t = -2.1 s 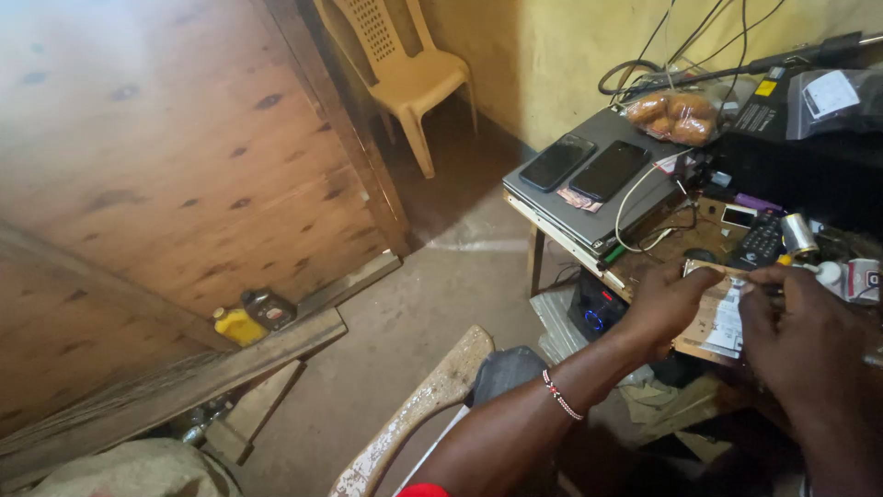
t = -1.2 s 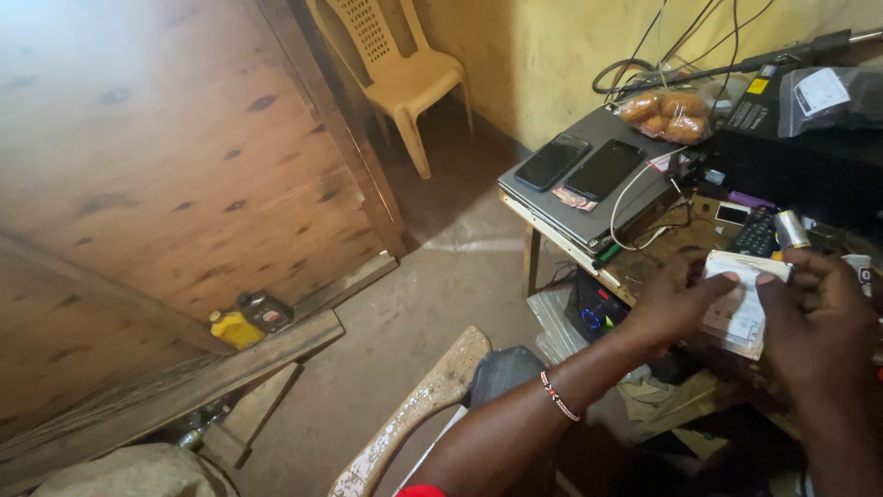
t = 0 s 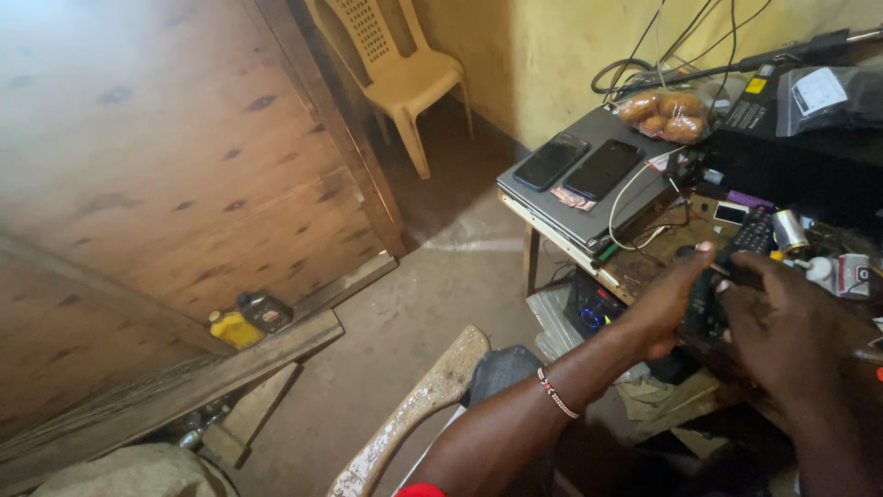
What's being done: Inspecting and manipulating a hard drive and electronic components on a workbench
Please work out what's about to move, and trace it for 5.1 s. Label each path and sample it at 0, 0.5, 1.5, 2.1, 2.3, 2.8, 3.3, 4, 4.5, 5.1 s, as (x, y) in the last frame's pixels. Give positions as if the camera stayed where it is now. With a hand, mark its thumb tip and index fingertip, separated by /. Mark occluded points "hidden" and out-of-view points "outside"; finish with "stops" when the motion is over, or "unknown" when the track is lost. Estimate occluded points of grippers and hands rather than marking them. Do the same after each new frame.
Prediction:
hard drive with blue circuit board: (708, 302) (709, 302) (729, 305) (727, 304) (732, 303) (720, 294) (733, 293) (746, 294) (766, 296) (760, 297)
left hand: (710, 243)/(737, 277) (706, 242)/(741, 280) (703, 243)/(748, 275) (712, 242)/(725, 282) (717, 249)/(719, 289) (703, 248)/(702, 250) (722, 289)/(722, 256) (754, 288)/(747, 262) (772, 301)/(776, 267) (761, 298)/(763, 269)
right hand: (728, 287)/(736, 258) (725, 289)/(738, 261) (773, 275)/(776, 260) (777, 264)/(761, 269) (785, 263)/(777, 270) (772, 265)/(764, 268) (793, 262)/(782, 277) (807, 259)/(790, 274) (833, 258)/(805, 274) (824, 262)/(799, 276)

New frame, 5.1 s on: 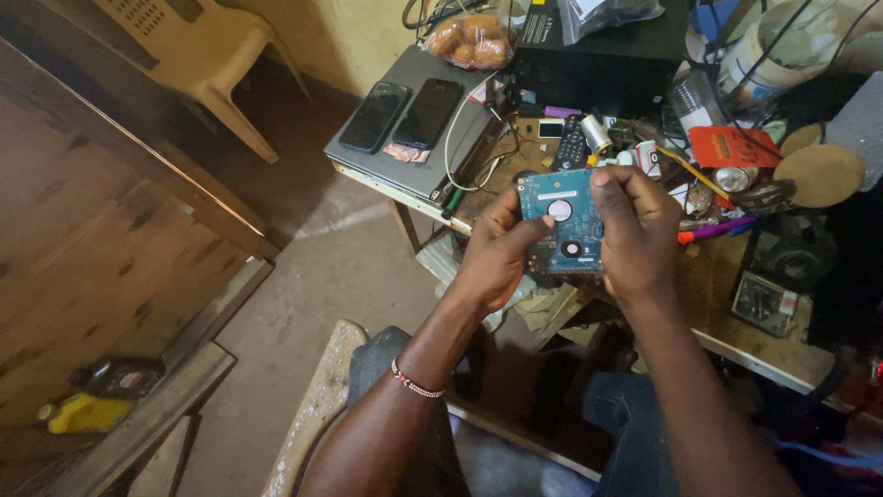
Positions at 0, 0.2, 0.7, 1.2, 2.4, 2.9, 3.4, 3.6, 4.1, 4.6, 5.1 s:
hard drive with blue circuit board: (561, 221) (560, 222) (555, 227) (552, 229) (544, 188) (525, 173) (525, 172) (524, 171) (522, 177) (524, 180) (529, 186)
left hand: (561, 222)/(557, 193) (557, 220)/(554, 190) (546, 208)/(545, 195) (552, 211)/(544, 195) (538, 196)/(533, 190) (514, 183)/(510, 183) (515, 182)/(513, 177) (515, 181)/(512, 178) (515, 189)/(515, 189) (518, 190)/(514, 197) (516, 194)/(517, 204)
right hand: (600, 173)/(586, 190) (597, 172)/(582, 188) (585, 181)/(576, 195) (582, 181)/(575, 197) (566, 190)/(563, 188) (541, 222)/(561, 160) (540, 231)/(562, 160) (531, 233)/(558, 157) (540, 213)/(551, 160) (555, 203)/(553, 171) (552, 201)/(558, 173)

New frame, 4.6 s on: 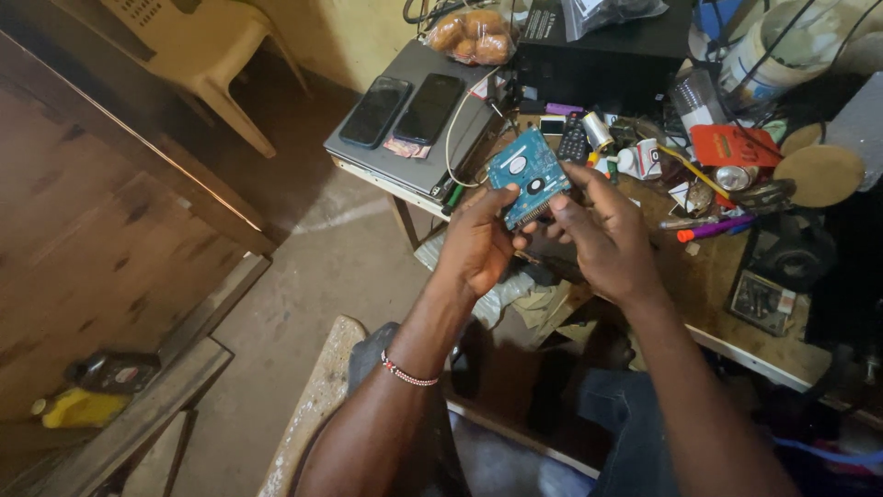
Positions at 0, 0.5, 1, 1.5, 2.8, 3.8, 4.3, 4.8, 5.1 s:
hard drive with blue circuit board: (527, 177) (532, 183) (532, 189) (533, 192) (537, 190) stops
left hand: (521, 187)/(516, 194) (519, 191)/(519, 201) (519, 197)/(524, 207) (522, 199)/(529, 210) (524, 197)/(529, 213) (526, 199)/(534, 217) (523, 196)/(529, 209) stops
right hand: (559, 200)/(557, 168) (555, 199)/(561, 170) (548, 204)/(573, 179) (548, 202)/(560, 165) (553, 200)/(566, 172) (562, 198)/(572, 173) (595, 178)/(566, 172) (584, 185)/(564, 173) (583, 184)/(565, 174)

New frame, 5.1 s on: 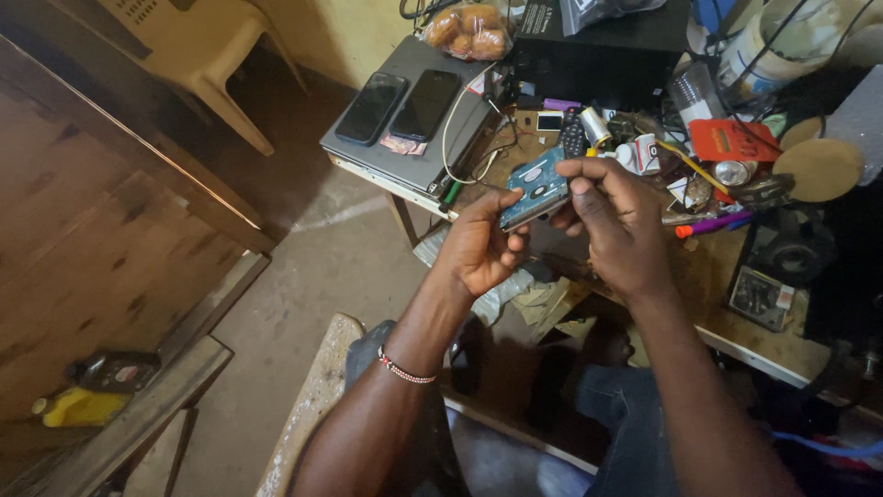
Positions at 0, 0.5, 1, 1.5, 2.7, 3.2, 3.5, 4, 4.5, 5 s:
hard drive with blue circuit board: (537, 188) (521, 167) (516, 173) (505, 168) (504, 167) (494, 172) (491, 178) stops
left hand: (520, 196)/(526, 208) (507, 175)/(511, 186) (505, 184)/(514, 193) (494, 181)/(496, 170) (496, 182)/(495, 173) (487, 197)/(498, 197) (479, 187)/(483, 195) (489, 185)/(490, 182) stops
right hand: (579, 181)/(561, 171) (576, 191)/(564, 179) (536, 218)/(537, 201) (543, 213)/(541, 195) (559, 198)/(556, 179) (546, 222)/(541, 196) (543, 213)/(523, 189) (537, 210)/(535, 183) (545, 211)/(529, 185) (556, 213)/(528, 191)

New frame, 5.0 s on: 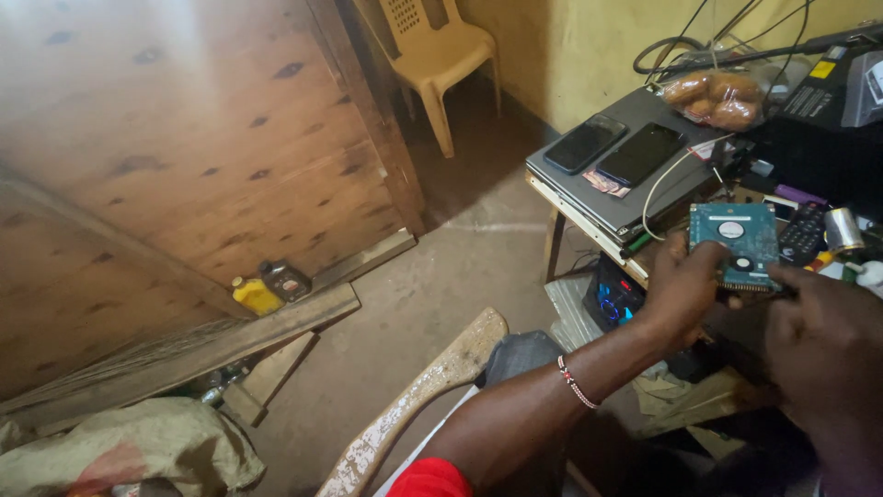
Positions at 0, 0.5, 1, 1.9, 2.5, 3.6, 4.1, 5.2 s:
hard drive with blue circuit board: (734, 246) (757, 254) (808, 267) (815, 269) (804, 271) (801, 270) (830, 259) (809, 279)
left hand: (722, 247)/(718, 239) (731, 235)/(747, 246) (766, 244)/(736, 277) (757, 242)/(747, 274) (773, 260)/(753, 273) (791, 268)/(749, 277) (798, 279)/(784, 255) (813, 289)/(779, 288)
right hand: (800, 301)/(771, 267) (799, 295)/(778, 253) (832, 287)/(822, 256) (823, 286)/(827, 263) (818, 289)/(826, 261) (807, 278)/(819, 267) (825, 283)/(846, 269) (810, 283)/(822, 279)

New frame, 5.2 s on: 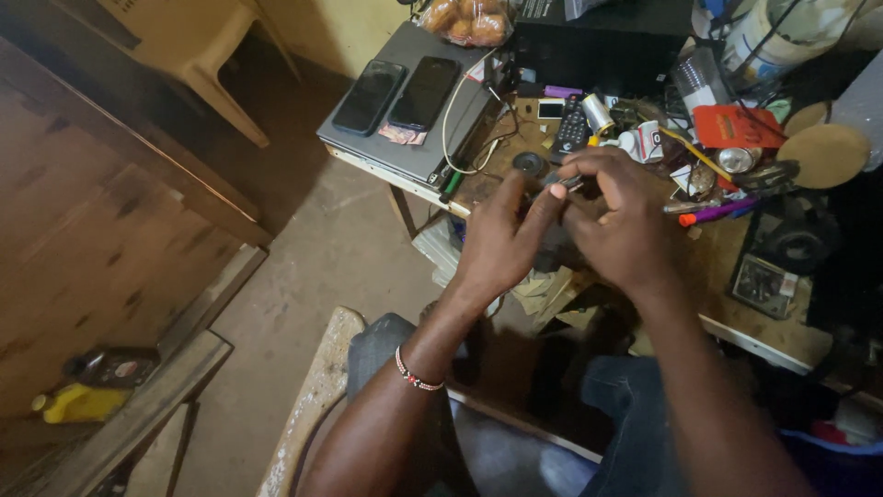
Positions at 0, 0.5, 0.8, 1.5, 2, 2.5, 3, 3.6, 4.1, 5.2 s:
hard drive with blue circuit board: (559, 181) (579, 181) (595, 181) (588, 213) (555, 193) (579, 196) (565, 192) (548, 201) (542, 204) (558, 206)
left hand: (562, 190)/(545, 195) (547, 195)/(557, 187) (557, 203)/(566, 190) (618, 270)/(574, 140) (559, 195)/(525, 158) (547, 175)/(554, 169) (534, 173)/(541, 178) (510, 174)/(522, 166) (512, 176)/(523, 171) (532, 186)/(535, 178)
right hand: (561, 183)/(566, 178) (605, 181)/(589, 164) (614, 179)/(605, 163) (616, 210)/(581, 160) (581, 186)/(576, 151) (593, 168)/(591, 138) (574, 188)/(575, 180) (547, 204)/(549, 190) (580, 174)/(575, 186) (597, 180)/(597, 192)

